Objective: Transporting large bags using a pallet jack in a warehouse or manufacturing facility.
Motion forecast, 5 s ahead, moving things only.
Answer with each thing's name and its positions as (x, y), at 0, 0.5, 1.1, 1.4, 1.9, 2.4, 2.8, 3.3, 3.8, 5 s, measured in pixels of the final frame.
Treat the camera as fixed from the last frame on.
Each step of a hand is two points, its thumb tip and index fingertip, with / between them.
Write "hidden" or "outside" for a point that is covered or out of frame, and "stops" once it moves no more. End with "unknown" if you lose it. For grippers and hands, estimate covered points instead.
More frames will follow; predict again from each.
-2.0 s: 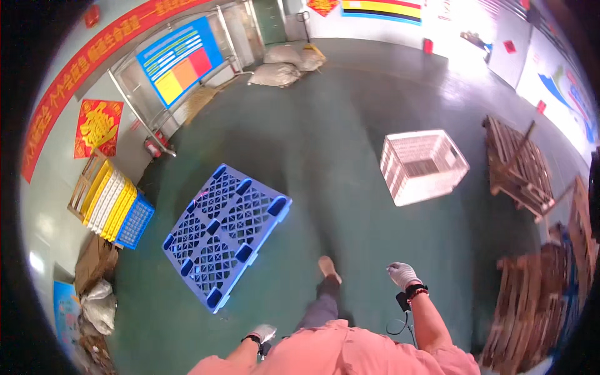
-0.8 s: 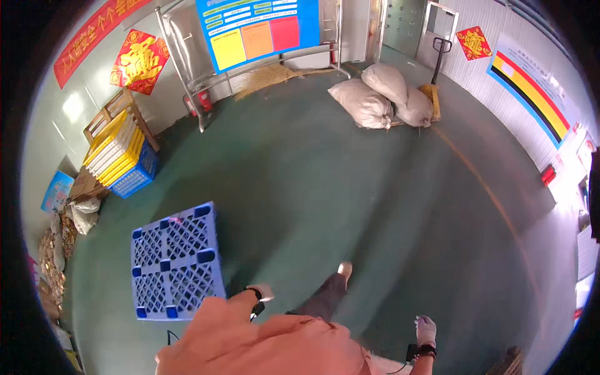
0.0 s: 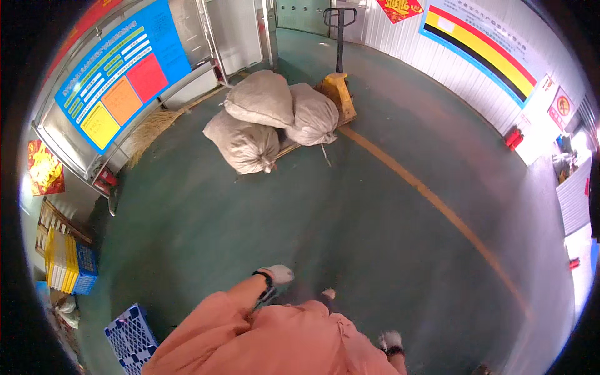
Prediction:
yellow pallet jack with black handle: (337, 92) (337, 92) (337, 92) (337, 92) (340, 87) (348, 83) (356, 85) (361, 89) (372, 94) (408, 100)
stack of large beige woven sacks: (267, 117) (267, 117) (267, 117) (267, 117) (335, 56) (366, 38) (381, 37) (393, 50) (415, 57) (461, 72)
left hand: (288, 276)/(285, 278) (329, 178)/(326, 182) (397, 73)/(395, 75) (379, 45)/(379, 46) (360, 13)/(351, 16) (375, 22)/(373, 25) (390, 31)/(388, 31) (415, 54)/(413, 53) (435, 73)/(433, 71) (495, 132)/(494, 134)
right hand: (378, 337)/(381, 337) (428, 231)/(428, 234) (456, 175)/(456, 176) (453, 111)/(452, 114) (432, 80)/(431, 80) (411, 62)/(411, 64) (384, 23)/(380, 16) (412, 45)/(408, 44) (431, 65)/(425, 65) (465, 86)/(464, 87)

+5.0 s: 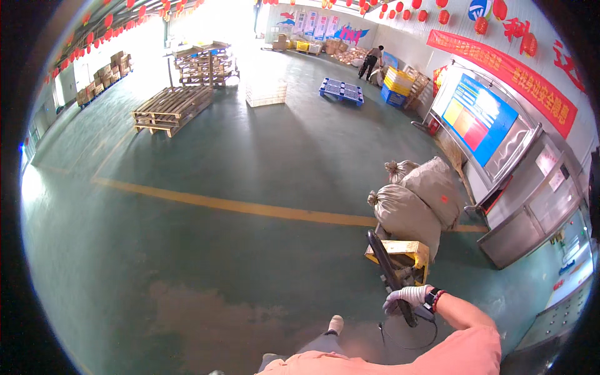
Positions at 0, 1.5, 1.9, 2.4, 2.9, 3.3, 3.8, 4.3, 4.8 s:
yellow pallet jack with black handle: (401, 253) (241, 217) (212, 214) (185, 205) (186, 211) (182, 207) (120, 111) (104, 177) (124, 212)
stack of large beige woven sacks: (415, 201) (332, 199) (314, 203) (284, 206) (286, 214) (287, 205) (240, 127) (252, 186) (274, 224)
left hand: outside (135, 302)/(138, 303) (109, 300)/(112, 301) (106, 301)/(109, 303) (89, 263)/(91, 264) (90, 261)/(92, 263) (63, 99)/(70, 90) (39, 144)/(41, 140) unknown
right hand: (387, 301)/(385, 310) (185, 201)/(184, 206) (162, 199)/(161, 203) (139, 179)/(137, 183) (131, 171)/(130, 174) (109, 172)/(108, 178) (68, 128)/(70, 134) unknown

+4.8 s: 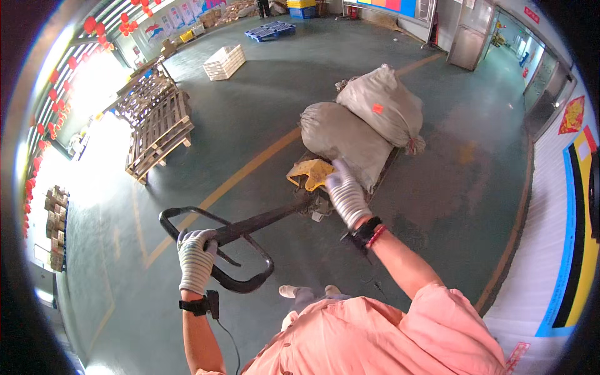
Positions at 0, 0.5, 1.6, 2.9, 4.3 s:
yellow pallet jack with black handle: (315, 175) (345, 190) (366, 195) (346, 235) (322, 217)
stack of large beige woven sacks: (363, 124) (390, 119) (404, 114) (389, 155) (370, 141)
left hand: (214, 242)/(213, 235) (207, 175)/(207, 169) (267, 119)/(259, 117) (231, 166)/(230, 157) (228, 170)/(230, 163)
right hand: (332, 177)/(336, 162) (230, 250)/(217, 210) (265, 188)/(270, 142) (236, 249)/(233, 212) (234, 254)/(231, 214)

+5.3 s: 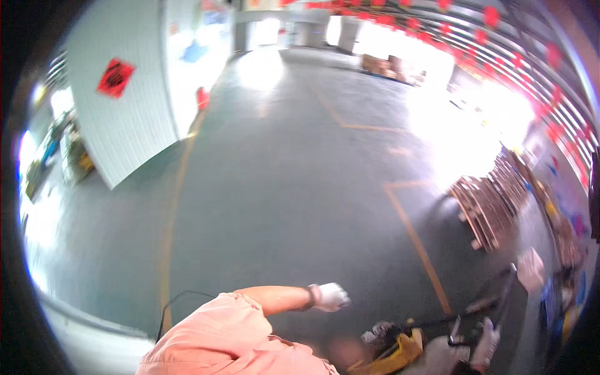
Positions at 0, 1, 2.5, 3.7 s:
yellow pallet jack with black handle: (398, 352) (390, 335) (289, 280) (214, 201)
stack of large beige woven sacks: (441, 359) (438, 369) (305, 316) hidden
left hand: (341, 307)/(342, 307) (229, 280)/(230, 280) (217, 232)/(230, 218) (126, 307)/(129, 309)
right hand: (490, 320)/(489, 320) (438, 304)/(446, 309) (264, 249)/(269, 259) (212, 248)/(212, 255)

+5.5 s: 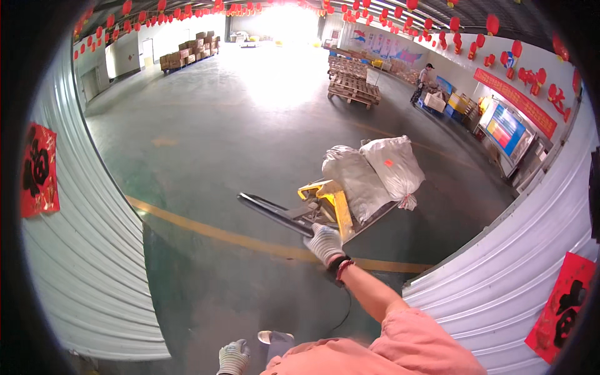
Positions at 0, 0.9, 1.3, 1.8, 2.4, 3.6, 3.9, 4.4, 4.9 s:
yellow pallet jack with black handle: (330, 202) (424, 323) outside hidden hidden hidden hidden hidden hidden
stack of large beige woven sacks: (373, 174) (464, 262) hidden hidden hidden hidden hidden hidden hidden
left hand: (248, 348)/(245, 341) outside unknown
right hand: (308, 235)/(314, 230) (413, 349)/(399, 352) outside unknown

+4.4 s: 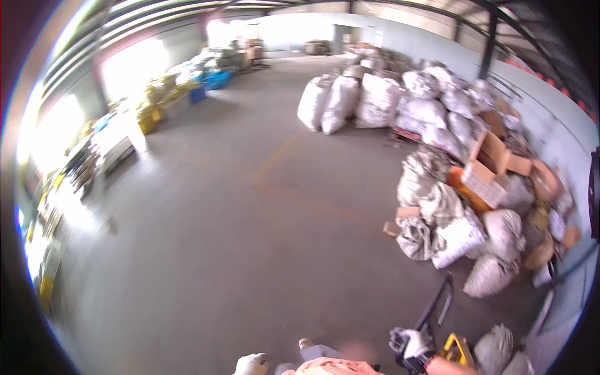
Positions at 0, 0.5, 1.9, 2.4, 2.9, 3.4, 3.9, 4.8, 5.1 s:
yellow pallet jack with black handle: (456, 350) (369, 276) (246, 107) (249, 88) (250, 77) (258, 70) (264, 64) (278, 60) (284, 58)
stack of large beige woven sacks: (502, 352) (417, 298) (246, 94) (249, 78) (249, 68) (258, 62) (264, 58) (278, 53) (283, 52)
left hand: (268, 365)/(268, 362) (215, 247)/(217, 247) (209, 113)/(211, 115) (219, 94)/(220, 95) (228, 84)/(228, 86) (241, 76)/(241, 78) (249, 70)/(249, 71) (264, 68)/(265, 69) (273, 63)/(273, 65)
right hand: (401, 333)/(396, 330) (311, 252)/(309, 249) (242, 111)/(243, 112) (248, 92)/(249, 93) (252, 81)/(252, 82) (257, 75)/(258, 76) (266, 69)/(266, 70) (279, 64)/(279, 65) (285, 62)/(285, 63)

